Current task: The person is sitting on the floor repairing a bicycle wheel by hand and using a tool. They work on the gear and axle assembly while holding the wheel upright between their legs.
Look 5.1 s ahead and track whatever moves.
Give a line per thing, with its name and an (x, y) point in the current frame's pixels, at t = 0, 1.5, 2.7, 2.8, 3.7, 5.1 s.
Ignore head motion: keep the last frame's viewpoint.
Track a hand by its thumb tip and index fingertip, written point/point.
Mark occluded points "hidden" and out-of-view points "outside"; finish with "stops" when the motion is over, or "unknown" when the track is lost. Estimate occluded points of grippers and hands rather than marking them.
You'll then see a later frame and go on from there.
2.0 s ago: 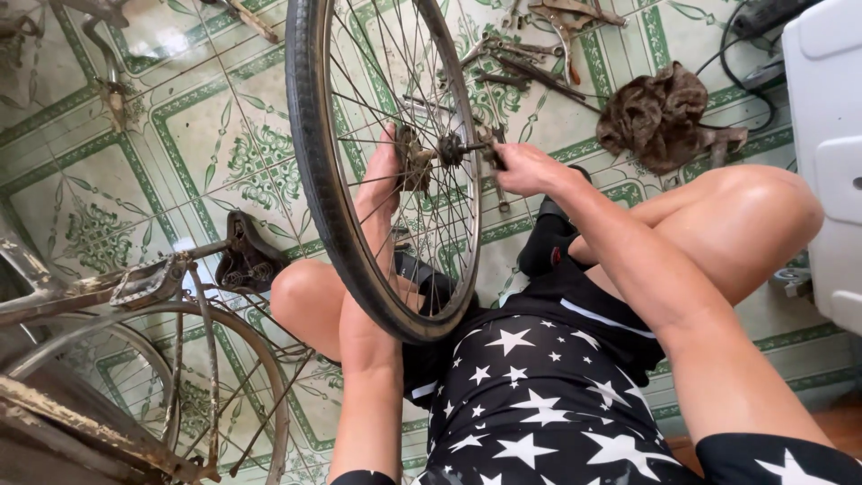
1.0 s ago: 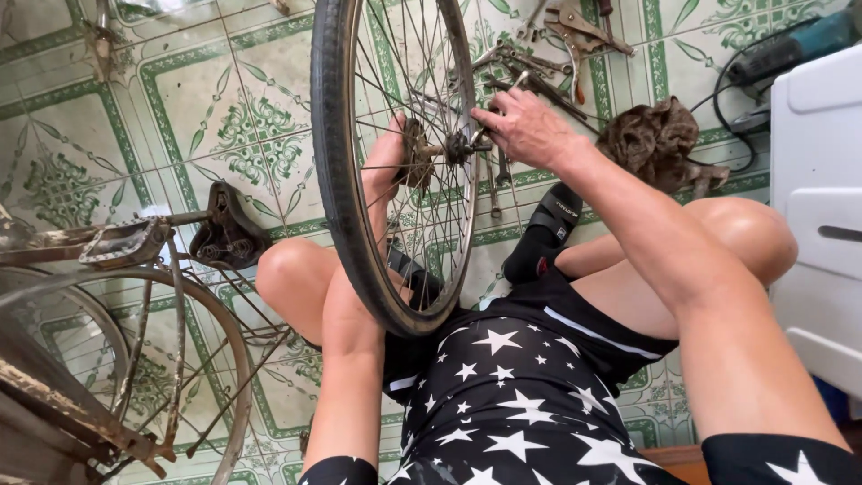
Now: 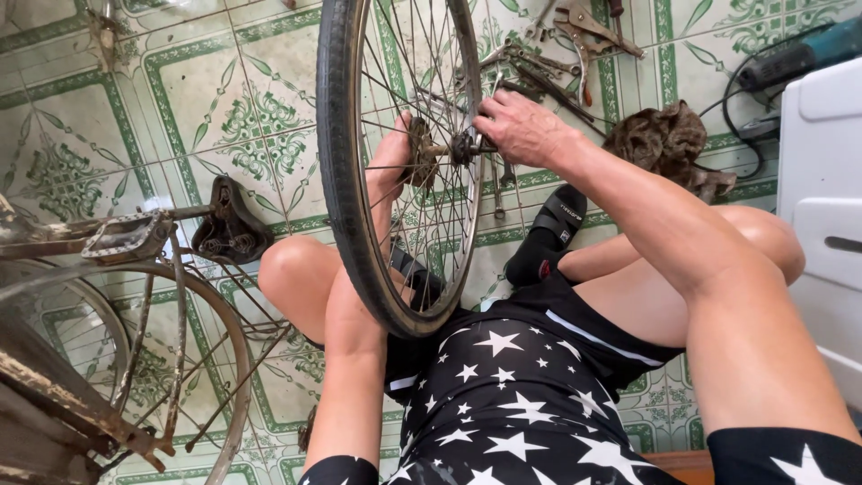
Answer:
bicycle wheel with sprocket: (408, 145) (407, 137) (418, 143) (420, 139) (409, 137) (389, 136)
small silver open-end wrench: (488, 108) (466, 186) (491, 182) (491, 177) (476, 201) (476, 127)
left hand: (402, 110)/(414, 138) (396, 111)/(410, 120) (402, 108)/(407, 116) (404, 111)/(411, 119) (401, 107)/(402, 98) (377, 107)/(411, 127)
right hand: (497, 129)/(484, 119) (461, 182)/(458, 179) (486, 177)/(485, 167) (484, 173)/(482, 167) (471, 179)/(467, 182) (476, 152)/(463, 137)

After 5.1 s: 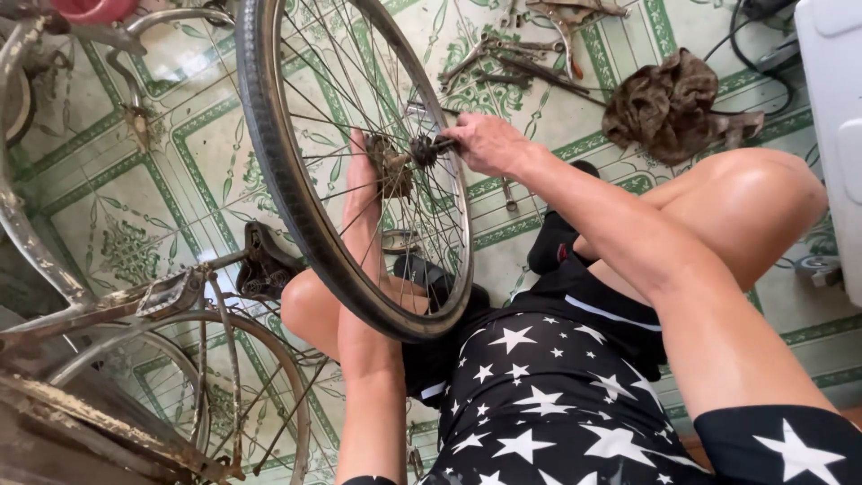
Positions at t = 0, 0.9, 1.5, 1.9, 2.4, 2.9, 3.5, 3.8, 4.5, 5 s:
bicycle wheel with sprocket: (369, 155) (382, 154) (385, 156) (386, 157) (388, 158) (384, 155) (378, 157) (369, 160) stops
small silver open-end wrench: (451, 129) (469, 192) (458, 94) (453, 105) (460, 154) (452, 186) (486, 173) (455, 124) (438, 126) (449, 160)
left hand: (352, 130)/(390, 142) (366, 132)/(381, 122) (354, 118)/(390, 133) (353, 118)/(378, 121) (359, 122)/(383, 128) (361, 127)/(376, 122) (357, 130)/(387, 134) (345, 128)/(386, 147) stops
right hand: (456, 154)/(441, 141) (463, 181)/(462, 178) (467, 119)/(437, 104) (460, 131)/(439, 119) (452, 160)/(445, 154) (441, 168)/(441, 176) (473, 183)/(475, 177) (466, 132)/(449, 118) (452, 135)/(434, 122) (447, 170)/(455, 176)

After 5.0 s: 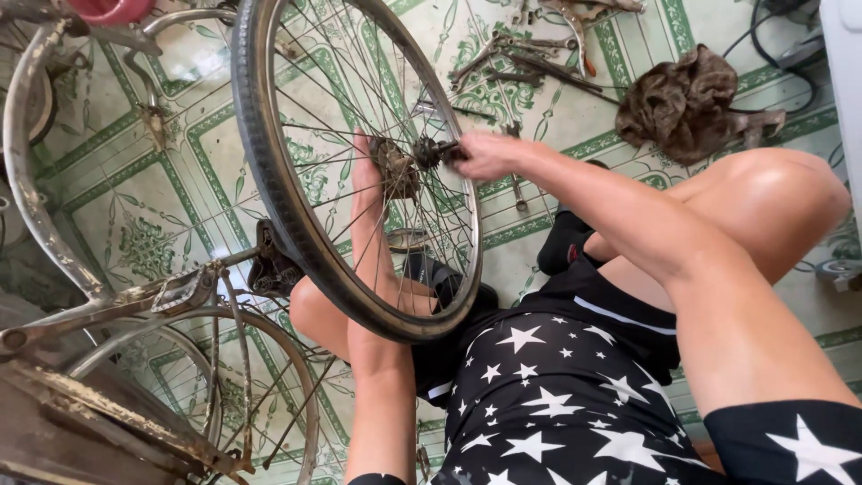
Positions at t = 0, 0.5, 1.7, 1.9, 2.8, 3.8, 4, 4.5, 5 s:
bicycle wheel with sprocket: (370, 159) (378, 158) (400, 149) (401, 148) (392, 147) (373, 155) (373, 158) (379, 156) (379, 150)
small silver open-end wrench: (455, 156) (506, 141) (478, 168) (475, 174) (470, 221) (448, 129) (455, 157) (463, 148) (458, 194)
left hand: (354, 131)/(388, 148) (361, 131)/(381, 128) (371, 114)/(379, 118) (373, 112)/(386, 126) (374, 123)/(382, 117) (354, 131)/(388, 136) (356, 132)/(389, 139) (360, 133)/(390, 134) (361, 131)/(392, 129)
right hand: (454, 166)/(462, 173) (490, 152)/(494, 150) (465, 165)/(462, 152) (459, 165)/(459, 157) (454, 199)/(455, 200) (457, 144)/(445, 135) (461, 167)/(457, 159) (464, 167)/(465, 165) (444, 168)/(447, 174)

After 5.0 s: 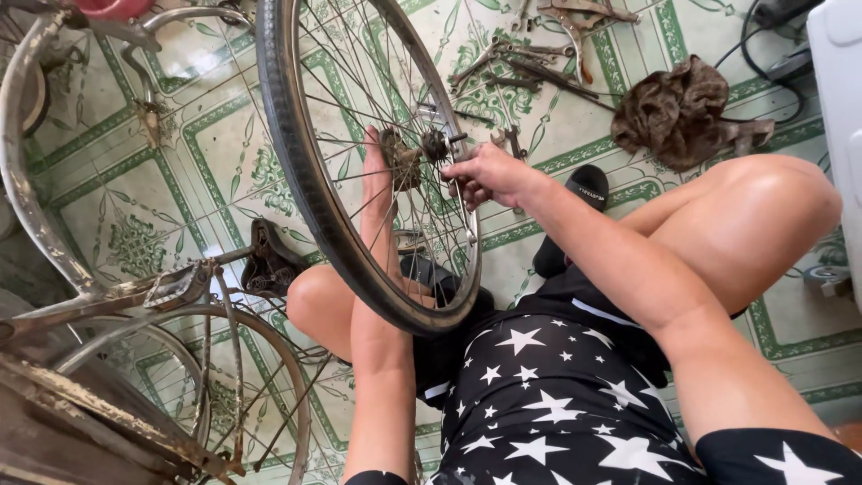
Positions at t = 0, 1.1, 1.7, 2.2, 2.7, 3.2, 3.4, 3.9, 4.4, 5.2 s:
small silver open-end wrench: (459, 195) (447, 132) (458, 174) (459, 192) (485, 129) (461, 101) (456, 96) (464, 134) (459, 185) (466, 94)
left hand: (364, 131)/(395, 130) (353, 125)/(363, 109) (350, 120)/(367, 112) (356, 124)/(365, 115) (366, 116)/(375, 110) (361, 122)/(371, 114) (361, 121)/(364, 107) (354, 116)/(363, 118) (352, 118)/(353, 114) (356, 130)/(362, 117)
right hand: (446, 169)/(449, 176) (465, 140)/(456, 131) (456, 170)/(457, 166) (448, 173)/(447, 177) (490, 134)/(476, 120) (465, 114)/(444, 99) (461, 116)/(438, 101) (469, 145)/(453, 133) (448, 172)/(447, 175) (468, 117)/(444, 104)

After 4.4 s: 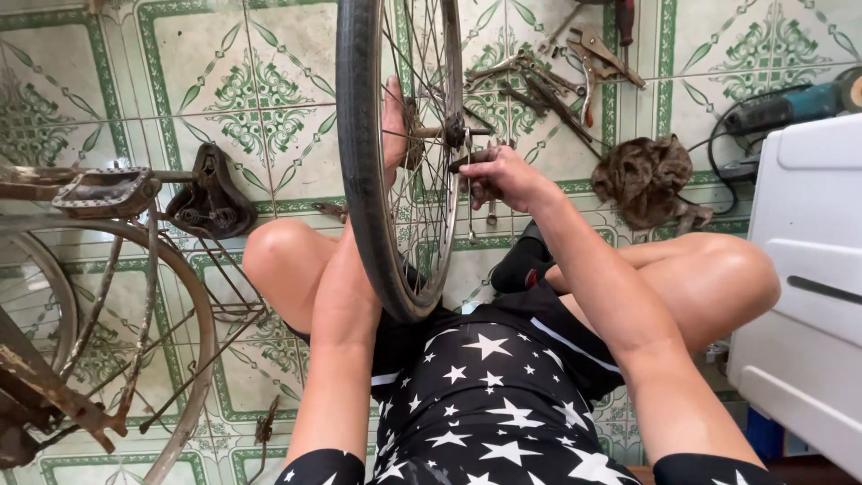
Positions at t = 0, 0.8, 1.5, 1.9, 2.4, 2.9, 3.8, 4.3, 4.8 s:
bicycle wheel with sprocket: (407, 132) (397, 135) (386, 132) (389, 136) (394, 136) (399, 136) stops
small silver open-end wrench: (470, 186) (504, 103) (474, 131) (470, 201) (496, 125) (491, 89) (477, 165) (467, 199) (496, 182)
left hand: (390, 83)/(385, 80) (383, 97)/(385, 86) (384, 86)/(396, 101) (384, 93)/(391, 97) (385, 90)/(394, 89) (390, 94)/(395, 89) (392, 99)/(398, 100) (393, 95)/(397, 93) (393, 96)/(394, 90)
right hand: (465, 170)/(460, 173) (499, 125)/(481, 105) (478, 149)/(471, 137) (464, 178)/(462, 184) (502, 133)/(490, 113) (499, 108)/(474, 93) (473, 172)/(474, 171) (466, 165)/(460, 177) (489, 193)/(492, 177)

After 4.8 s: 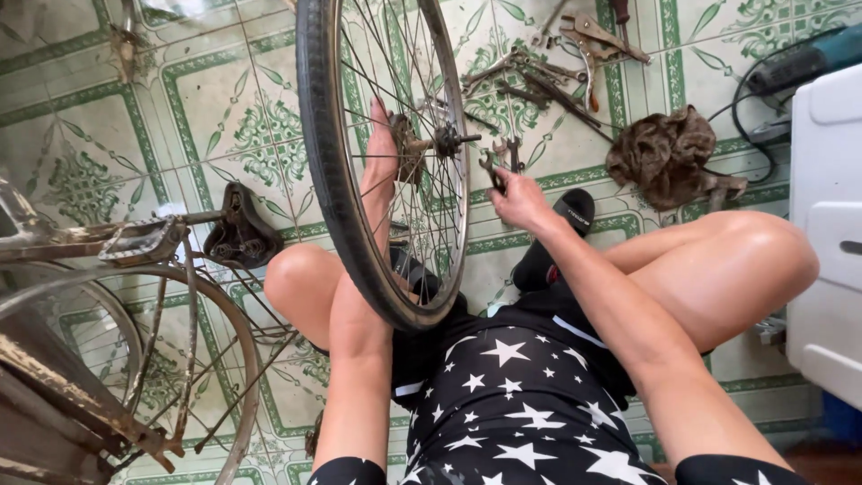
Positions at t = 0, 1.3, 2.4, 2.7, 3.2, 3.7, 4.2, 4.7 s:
small silver open-end wrench: (494, 175) (474, 142) (488, 149) (490, 112) (478, 94) (470, 117) (465, 189) (464, 206)
left hand: (376, 109)/(380, 101) (372, 105)/(376, 93) (372, 91)/(378, 97) (375, 90)/(381, 88) (375, 85)/(357, 89) (365, 90)/(389, 103) (372, 96)/(405, 129) (367, 107)/(374, 99)
right hand: (488, 188)/(490, 171) (475, 151)/(475, 148) (496, 162)/(490, 148) (498, 117)/(486, 106) (481, 114)/(464, 98) (476, 129)/(464, 113) (456, 182)/(455, 182) (460, 201)/(453, 195)

